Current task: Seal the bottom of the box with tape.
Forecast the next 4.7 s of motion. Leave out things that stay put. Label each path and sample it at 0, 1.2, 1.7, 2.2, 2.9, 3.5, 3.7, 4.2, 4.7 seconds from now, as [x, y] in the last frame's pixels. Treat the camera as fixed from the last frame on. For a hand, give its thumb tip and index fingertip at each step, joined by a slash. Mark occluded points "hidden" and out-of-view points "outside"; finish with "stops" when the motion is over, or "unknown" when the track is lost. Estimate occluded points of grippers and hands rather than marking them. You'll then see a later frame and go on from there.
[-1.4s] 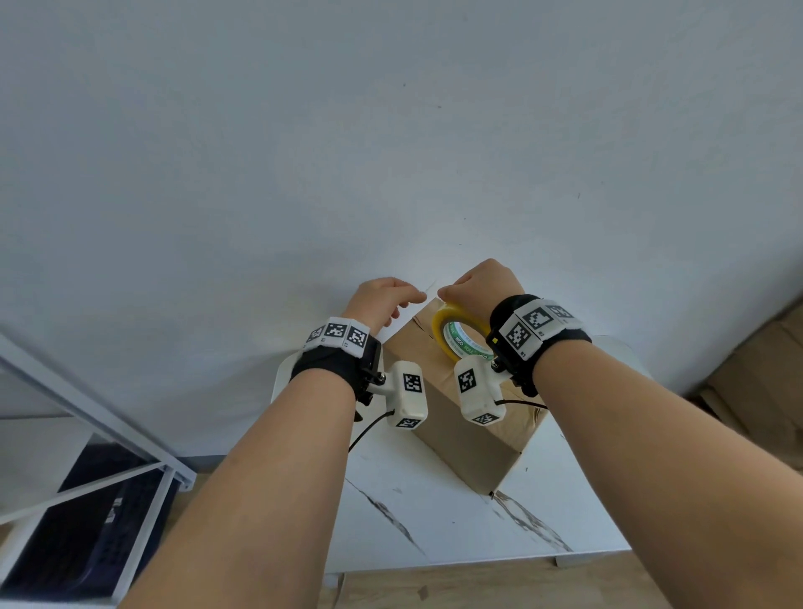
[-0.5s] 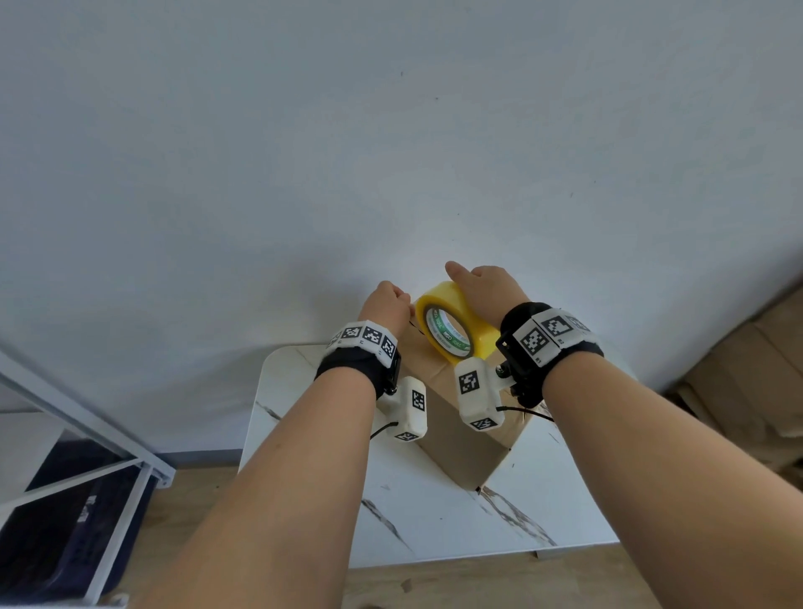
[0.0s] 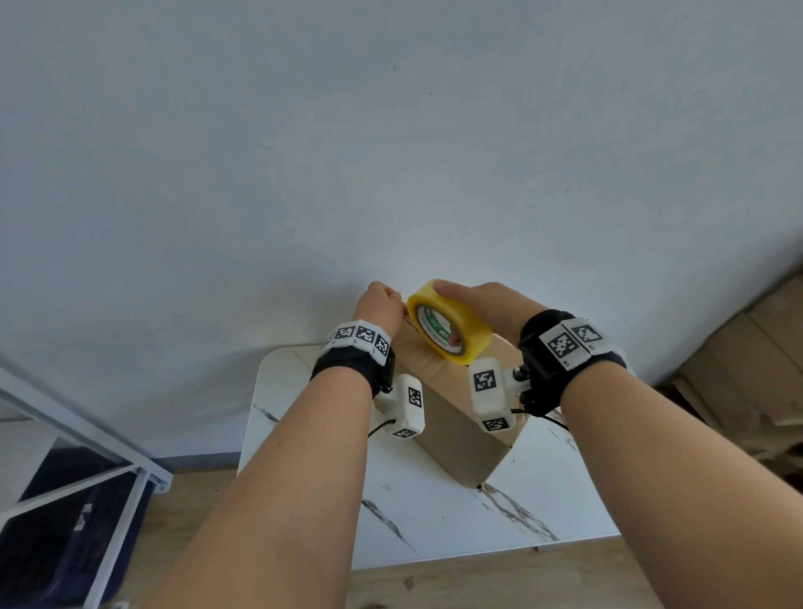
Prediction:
brown cardboard box: [454, 404] [454, 404] [454, 404] [454, 404] [454, 404] [459, 397] [460, 396] [466, 398] [468, 395]
yellow tape roll: [448, 323] [455, 330] [455, 330] [454, 331] [461, 330] [503, 363] [504, 363] [517, 365] [559, 395]
left hand: [392, 292]/[393, 296] [382, 307]/[386, 315] [382, 328]/[383, 332] [375, 318]/[381, 320] [392, 325]/[407, 306] [388, 346]/[406, 304] [395, 341]/[414, 312] [396, 348]/[417, 326] [398, 352]/[414, 319]
right hand: [428, 285]/[448, 308] [426, 304]/[441, 296] [427, 304]/[441, 298] [427, 305]/[441, 298] [434, 289]/[453, 322] [465, 327]/[493, 348] [466, 326]/[492, 345] [493, 318]/[514, 352] [524, 358]/[546, 373]

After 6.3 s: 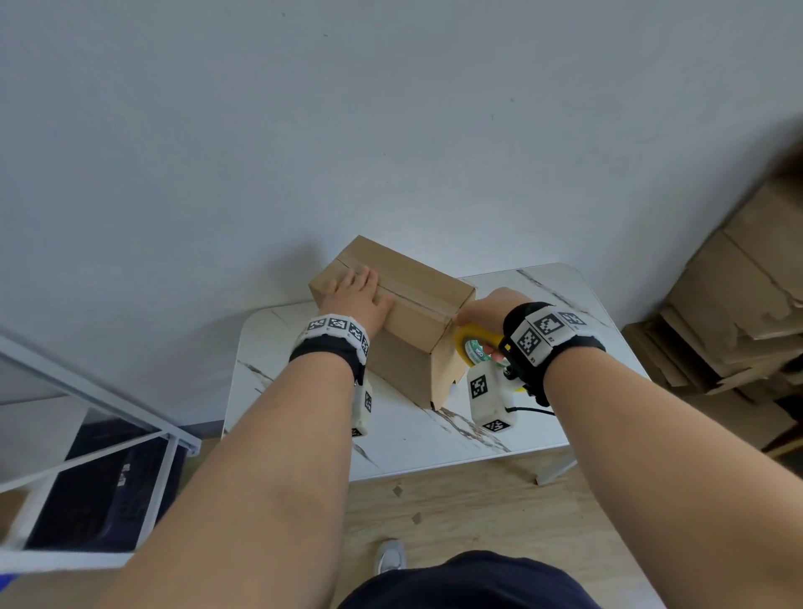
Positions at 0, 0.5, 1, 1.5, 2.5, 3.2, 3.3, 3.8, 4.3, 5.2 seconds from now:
brown cardboard box: [399, 316] [397, 318] [387, 309] [368, 289] [336, 280] [339, 276] [342, 276] [352, 282] stops
yellow tape roll: [482, 349] [480, 346] [478, 342] [462, 322] [447, 291] [447, 276] [445, 273] stops
black-handled scissors: hidden hidden hidden hidden [470, 319] [470, 319] [470, 319] [470, 319] [468, 311] [469, 295]
left hand: [386, 291]/[372, 268] [400, 296]/[399, 282] [413, 293]/[410, 287] [420, 288]/[393, 280] [407, 263]/[371, 240] [413, 253]/[390, 233] [414, 253]/[389, 234] [409, 255]/[383, 239] stops
right hand: [450, 325]/[470, 320] [454, 321]/[474, 324] [444, 314]/[469, 327] [451, 290]/[459, 298] [444, 280]/[445, 276] [447, 265]/[451, 260] [445, 261]/[445, 256] [436, 259]/[440, 255] [471, 315]/[482, 321] [474, 314]/[479, 313]

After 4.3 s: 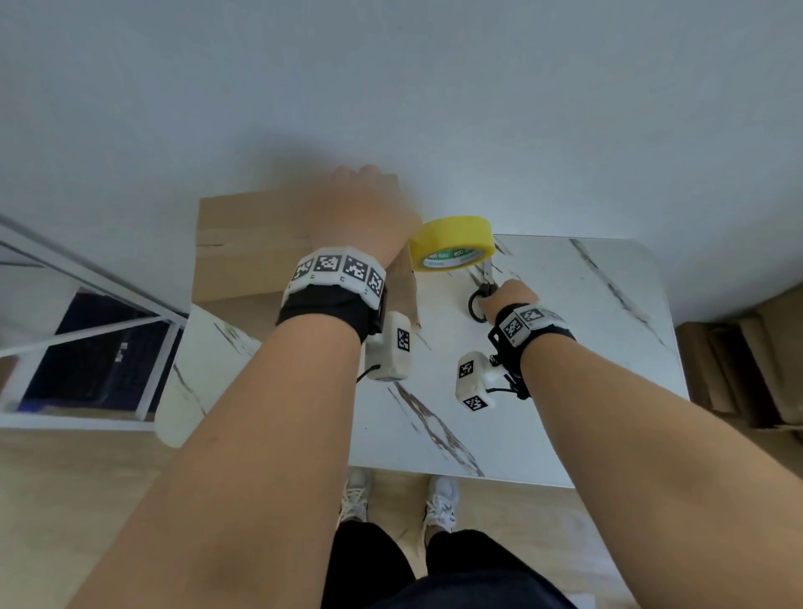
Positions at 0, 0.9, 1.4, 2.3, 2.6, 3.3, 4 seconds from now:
black-handled scissors: [486, 289] [489, 275] [483, 257] [428, 285] [432, 286] [444, 287] [458, 297]
left hand: [407, 213]/[380, 178] [408, 214]/[378, 182] [374, 192]/[371, 178] [371, 199]/[360, 187] [377, 200]/[390, 164] [454, 247]/[428, 228] [453, 233]/[420, 201]
right hand: [487, 295]/[498, 310] [487, 305]/[494, 307] [459, 246]/[467, 291] [419, 259]/[433, 315] [416, 262]/[433, 314] [422, 268]/[436, 318] [437, 292]/[467, 332]

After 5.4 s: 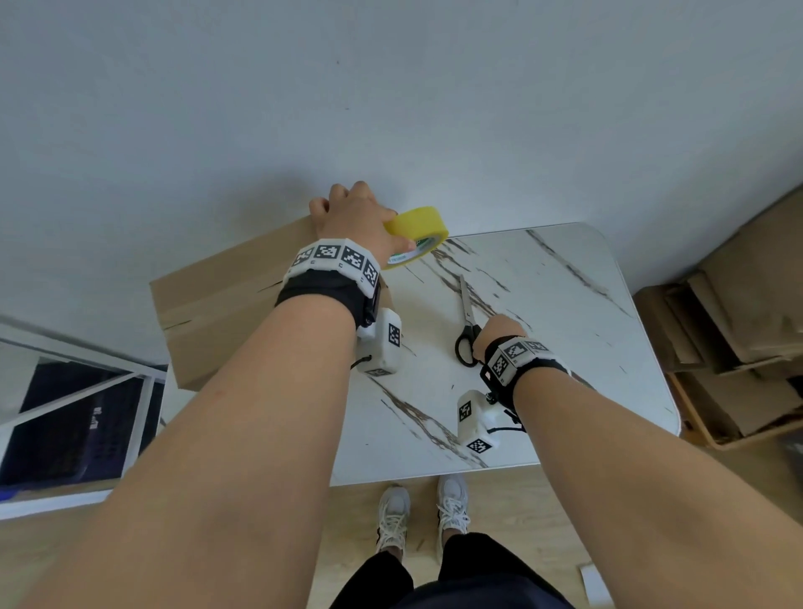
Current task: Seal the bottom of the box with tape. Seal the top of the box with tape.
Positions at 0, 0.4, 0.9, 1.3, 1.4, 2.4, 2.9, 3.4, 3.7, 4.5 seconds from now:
yellow tape roll: [415, 235] [422, 248] [475, 238] [520, 250] [528, 254] [496, 317] [493, 340] [474, 362] stops
black-handled scissors: [468, 325] [472, 341] stops
left hand: [419, 239]/[397, 217] [423, 252]/[412, 229] [463, 243]/[426, 219] [490, 226]/[478, 211] [497, 218]/[484, 220] [430, 284]/[440, 282] [432, 246]/[458, 220] [312, 218]/[333, 191] [314, 233]/[309, 203] [323, 228]/[321, 197]
right hand: [482, 342]/[488, 350] [473, 284]/[482, 246] [480, 259]/[488, 232] [507, 264]/[524, 240] [512, 265]/[529, 242] [499, 351]/[496, 327] [528, 325]/[513, 322] [450, 252]/[422, 226] [366, 246]/[358, 228] [368, 245]/[362, 257]

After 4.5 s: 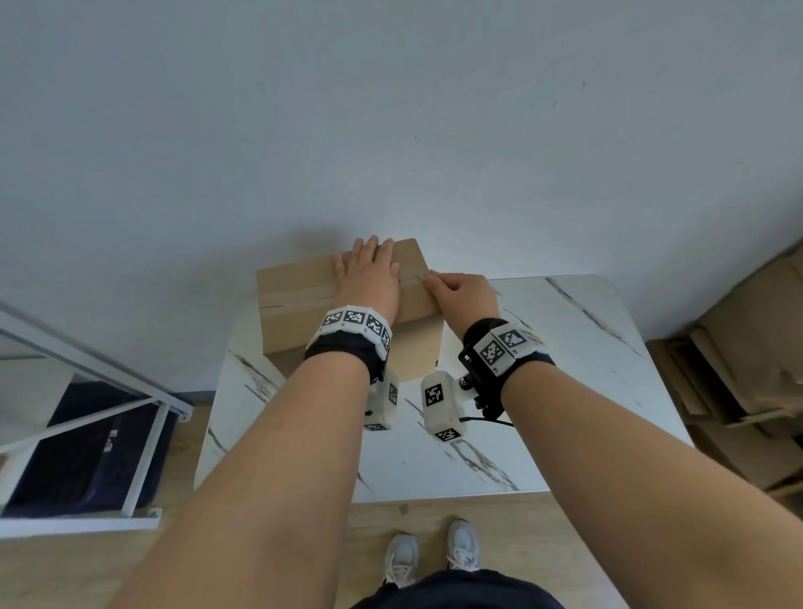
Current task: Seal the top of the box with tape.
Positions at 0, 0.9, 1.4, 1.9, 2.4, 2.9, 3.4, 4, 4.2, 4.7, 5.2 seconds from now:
brown cardboard box: [345, 309] [330, 319] stops
yellow tape roll: [529, 368] [529, 368] [540, 354] [547, 318] [558, 264] [552, 265] [561, 253] [570, 267] [585, 265] [582, 262] [590, 263]
left hand: [390, 260]/[387, 236] [495, 305]/[509, 293] [476, 299]/[486, 288] [479, 272]/[494, 252] [513, 231]/[495, 208] [512, 228]/[503, 229] [477, 219]/[504, 187] [518, 216]/[534, 195] [523, 220]/[543, 197] stops
right hand: [428, 275]/[420, 286] [546, 357]/[531, 359] [518, 382]/[509, 377] [528, 342]/[521, 345] [532, 278]/[529, 278] [528, 273]/[524, 270] [545, 272]/[537, 263] [552, 245]/[536, 251] [560, 248]/[550, 249] [554, 266]/[557, 259] [558, 260]/[550, 258]

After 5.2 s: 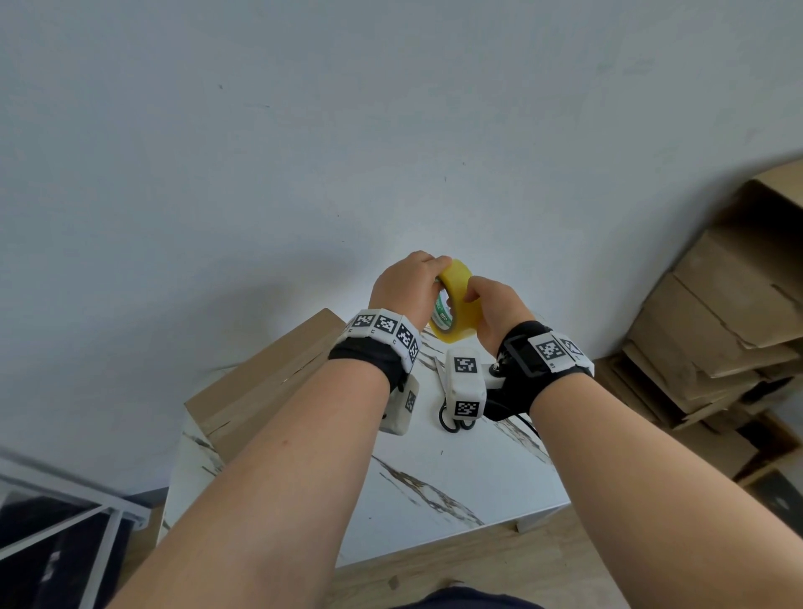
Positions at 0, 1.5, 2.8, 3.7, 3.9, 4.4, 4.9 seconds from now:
yellow tape roll: [453, 301] [447, 308] [448, 298] [455, 301] [453, 306] [446, 338] [444, 344]
left hand: [433, 275]/[448, 255] [427, 281]/[438, 274] [419, 275]/[428, 252] [430, 269]/[433, 277] [425, 276]/[429, 281] [411, 292]/[416, 299] [427, 292]/[413, 307]
right hand: [462, 301]/[460, 300] [454, 308]/[449, 307] [465, 304]/[444, 292] [452, 312]/[443, 292] [447, 312]/[445, 291] [443, 303]/[459, 333] [443, 325]/[447, 325]

